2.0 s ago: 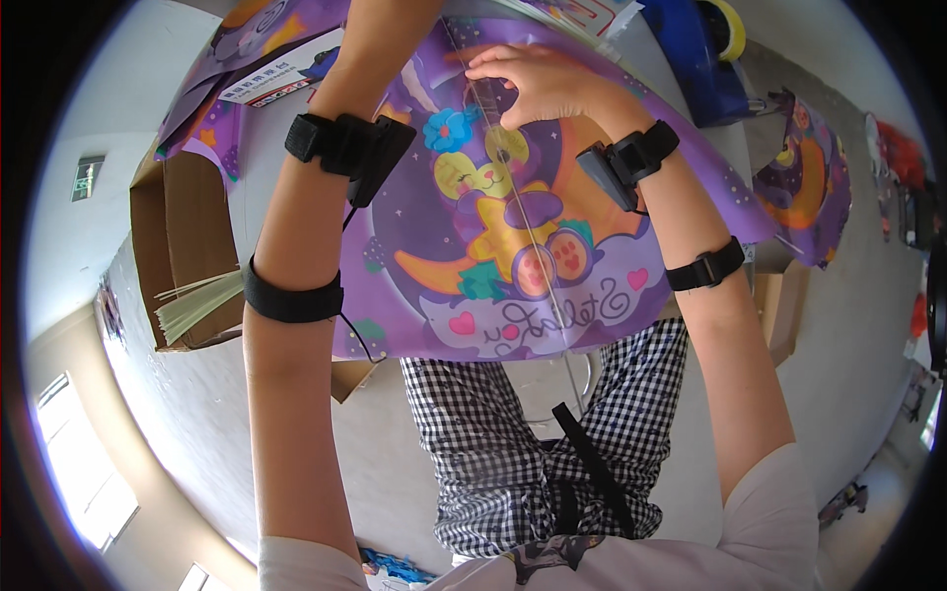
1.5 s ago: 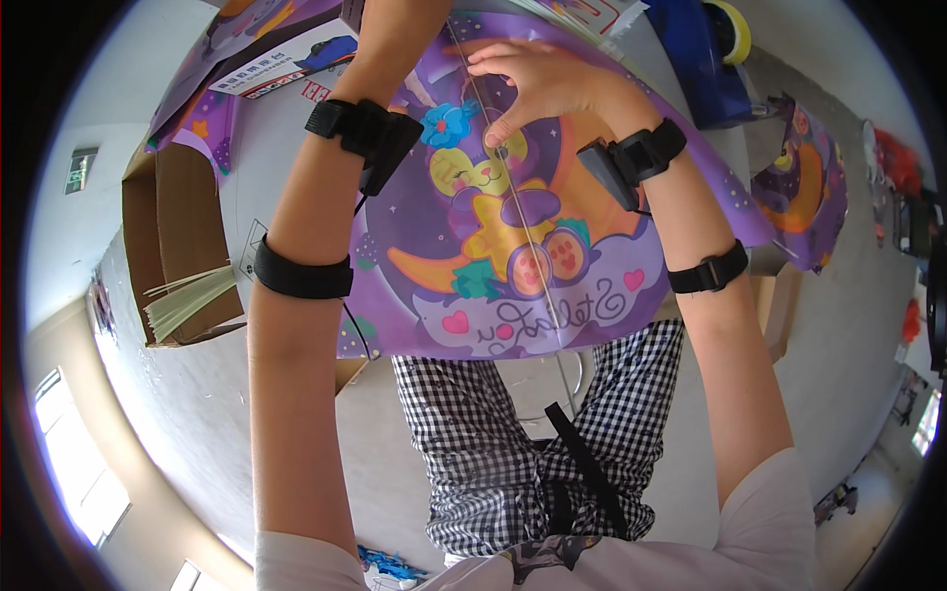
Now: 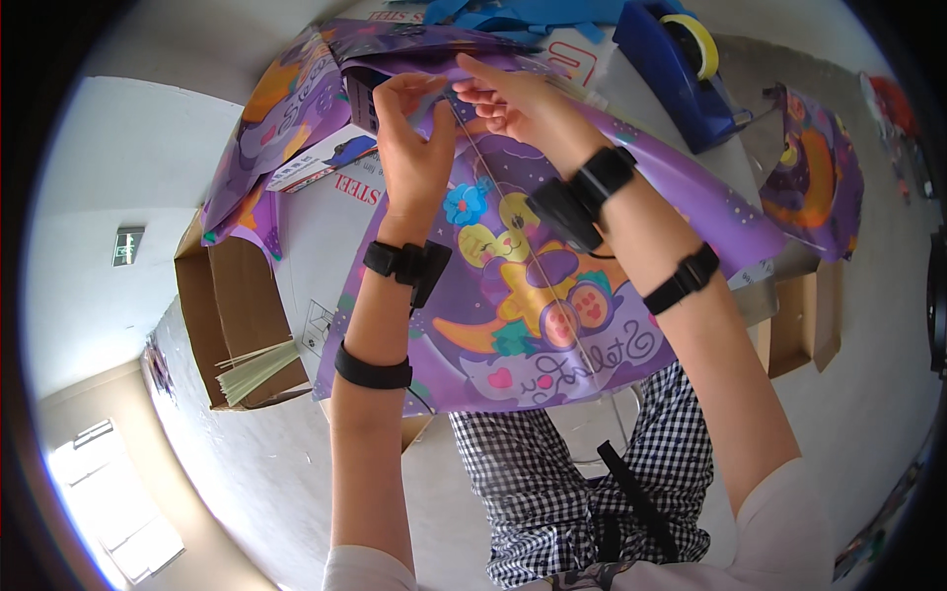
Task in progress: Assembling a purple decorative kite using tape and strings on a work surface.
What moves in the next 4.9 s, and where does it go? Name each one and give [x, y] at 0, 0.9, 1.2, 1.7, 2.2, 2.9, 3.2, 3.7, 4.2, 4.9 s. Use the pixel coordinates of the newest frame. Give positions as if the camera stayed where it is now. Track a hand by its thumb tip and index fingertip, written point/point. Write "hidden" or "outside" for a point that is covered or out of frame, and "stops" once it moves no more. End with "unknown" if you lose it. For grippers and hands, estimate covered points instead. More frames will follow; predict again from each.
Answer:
purple printed kite sheet: [530, 266] [530, 266] [529, 259] [524, 262] [531, 264] [530, 281] [545, 350] [566, 321] [553, 297] [553, 297]
thin white kite rod: [534, 259] [534, 259] [536, 260] [534, 260] [541, 261] [537, 273] [562, 299] stops
long clear tape strip: [448, 98] [457, 113] [456, 113] [448, 118] [488, 187] [579, 376] [548, 383] [590, 357] [556, 271] [556, 281]
left hand: [445, 103]/[425, 80] [427, 87]/[409, 63] [434, 90]/[417, 67] [425, 113]/[407, 88] [495, 235]/[476, 201] [601, 481]/[607, 476] [512, 426]/[464, 387] [512, 346]/[524, 231] [495, 239]/[513, 173] [470, 265]/[446, 238]
right hand: [458, 69]/[461, 82] [501, 139]/[486, 131] [486, 163]/[486, 133] [483, 130]/[475, 113] [463, 127]/[469, 122] [459, 118]/[464, 116] [574, 237]/[573, 211] [630, 320]/[630, 285] [570, 224]/[544, 123] [582, 195]/[561, 173]

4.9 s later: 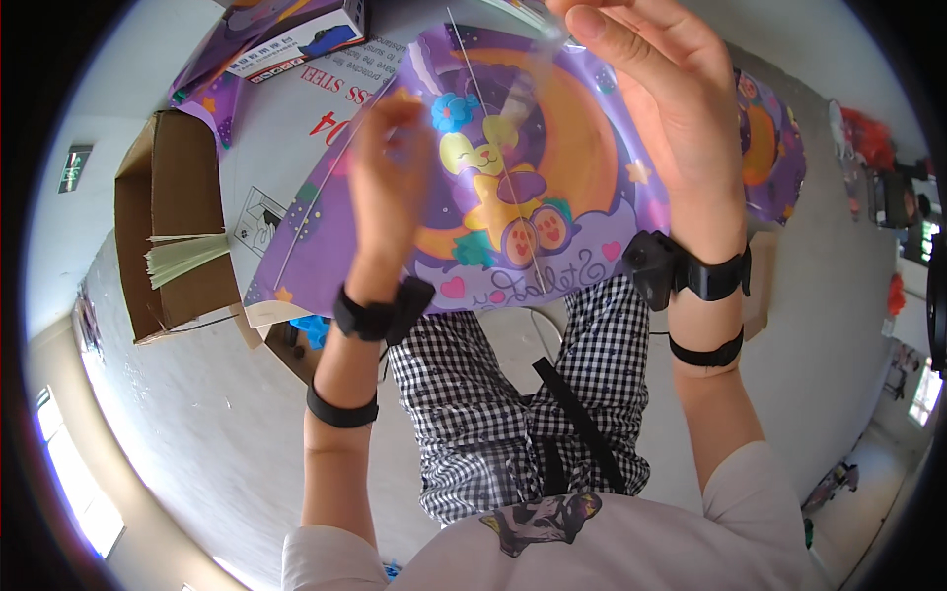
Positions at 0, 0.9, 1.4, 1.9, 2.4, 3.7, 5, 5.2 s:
long clear tape strip: [530, 81] [486, 62] [483, 56] [523, 158] [533, 275] [584, 179] hidden hidden
left hand: [428, 129]/[410, 104] [499, 159]/[484, 103] [500, 154]/[483, 103] [488, 164]/[482, 101] [484, 132]/[482, 100] [493, 142]/[473, 105] [514, 201]/[496, 133] [512, 197]/[493, 132]
right hand: [563, 11]/[549, 0] [557, 16]/outside outside [606, 183]/[598, 160] [582, 372]/[578, 369] [729, 218]/[709, 136] outside outside

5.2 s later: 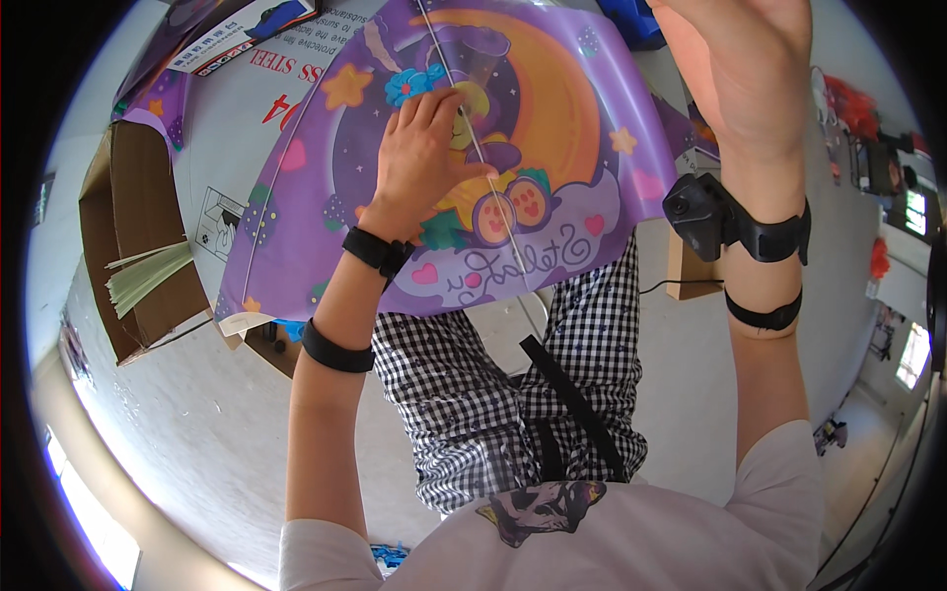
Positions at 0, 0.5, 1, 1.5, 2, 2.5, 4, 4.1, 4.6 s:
long clear tape strip: hidden hidden hidden hidden [455, 14] [437, 10] outside outside outside
left hand: [486, 169]/[462, 100] [479, 160]/[463, 101] [480, 150]/[463, 102] [475, 142]/[459, 99] [475, 119]/[454, 98] [464, 121]/[458, 97] [458, 103]/[448, 79] stops

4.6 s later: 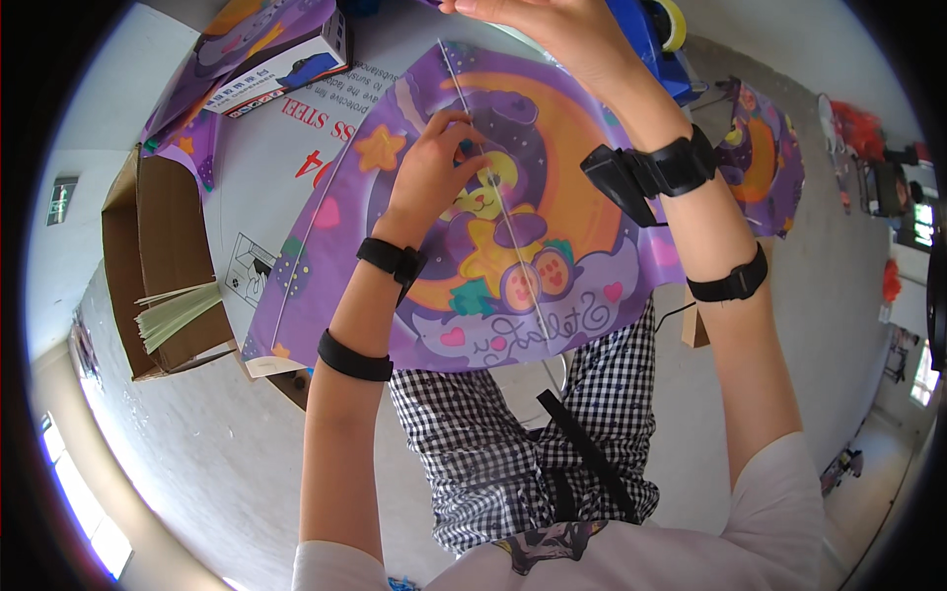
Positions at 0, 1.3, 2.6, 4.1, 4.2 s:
long clear tape strip: [456, 66] [445, 46] [450, 65] stops
left hand: [486, 165]/[478, 143] [490, 167]/[476, 136] [491, 169]/[458, 123] [491, 173]/[476, 124] [491, 173]/[475, 124]
right hand: outside [424, 7]/outside [422, 19]/outside [430, 37]/[415, 9] [430, 37]/[415, 9]

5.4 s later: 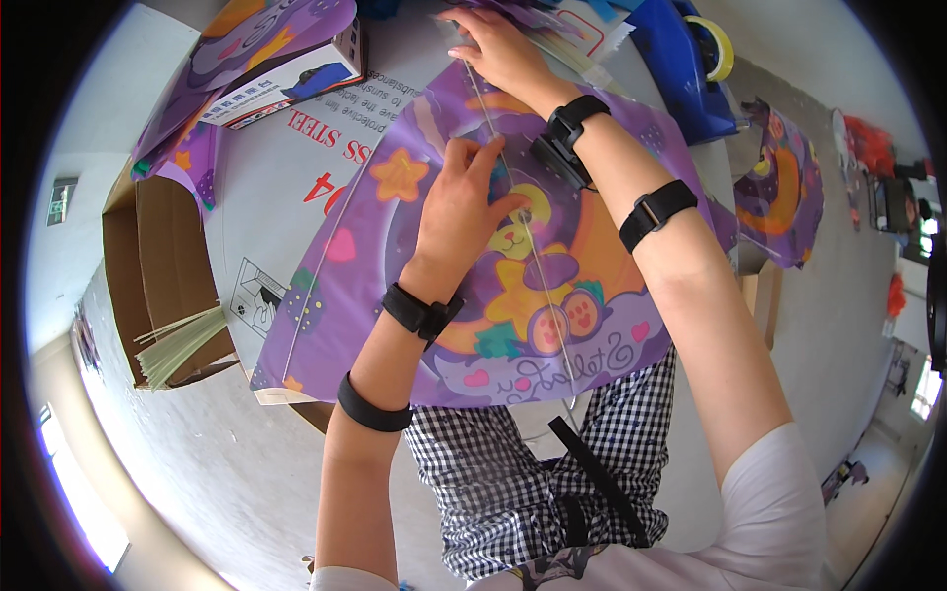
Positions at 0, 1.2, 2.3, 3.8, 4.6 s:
purple printed kite sheet: [533, 260] [522, 264] outside outside outside
thin white kite rod: [537, 262] [522, 261] outside outside outside
long clear tape strip: [476, 89] [448, 50] hidden hidden hidden
left hand: [518, 204]/[502, 145] [436, 65]/[417, 43] outside outside [869, 529]/[865, 517]

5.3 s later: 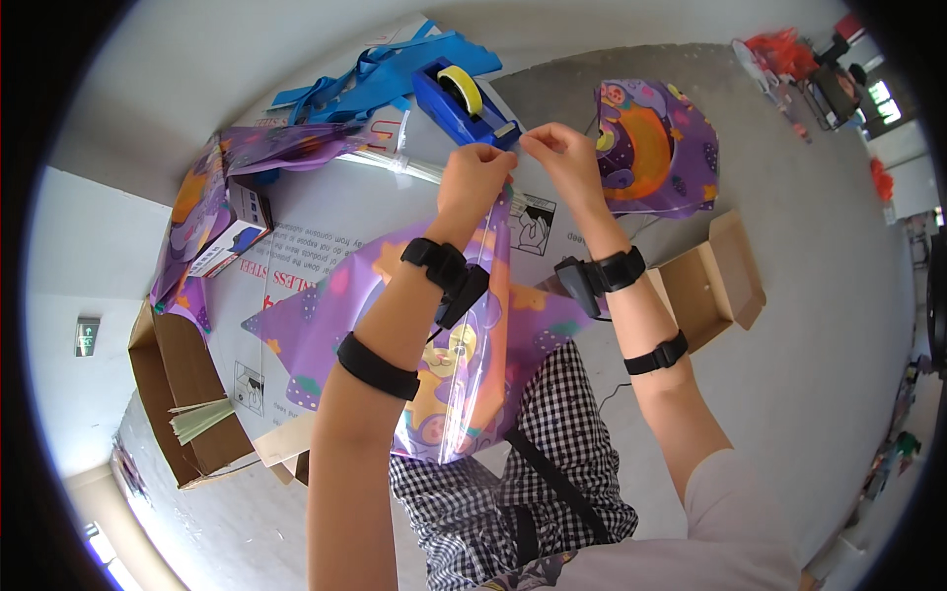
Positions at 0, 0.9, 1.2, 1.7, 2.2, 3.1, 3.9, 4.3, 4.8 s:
purple printed kite sheet: [466, 343] [478, 325] [487, 325] [499, 324] [471, 331] [390, 497] outside outside outside
thin white kite rod: [473, 347] hidden hidden hidden hidden [371, 484] outside outside outside
long clear tape strip: [516, 148] [505, 140] [503, 138] [504, 144] [483, 154] [275, 236] hidden hidden hidden
small clear tape piece: hidden hidden hidden [500, 133] [537, 129] [297, 24] hidden hidden hidden
left hand: [513, 156]/[511, 166] [507, 145]/[509, 159] [506, 140]/[511, 151] [508, 153]/[513, 164] [477, 159]/[476, 152] [315, 378]/[249, 236] unknown
right hand: [524, 141]/[526, 142] [512, 126]/[512, 119] [511, 124]/[513, 122] [511, 119]/[514, 119] [541, 128]/[539, 125] [332, 386]/[385, 10] unknown

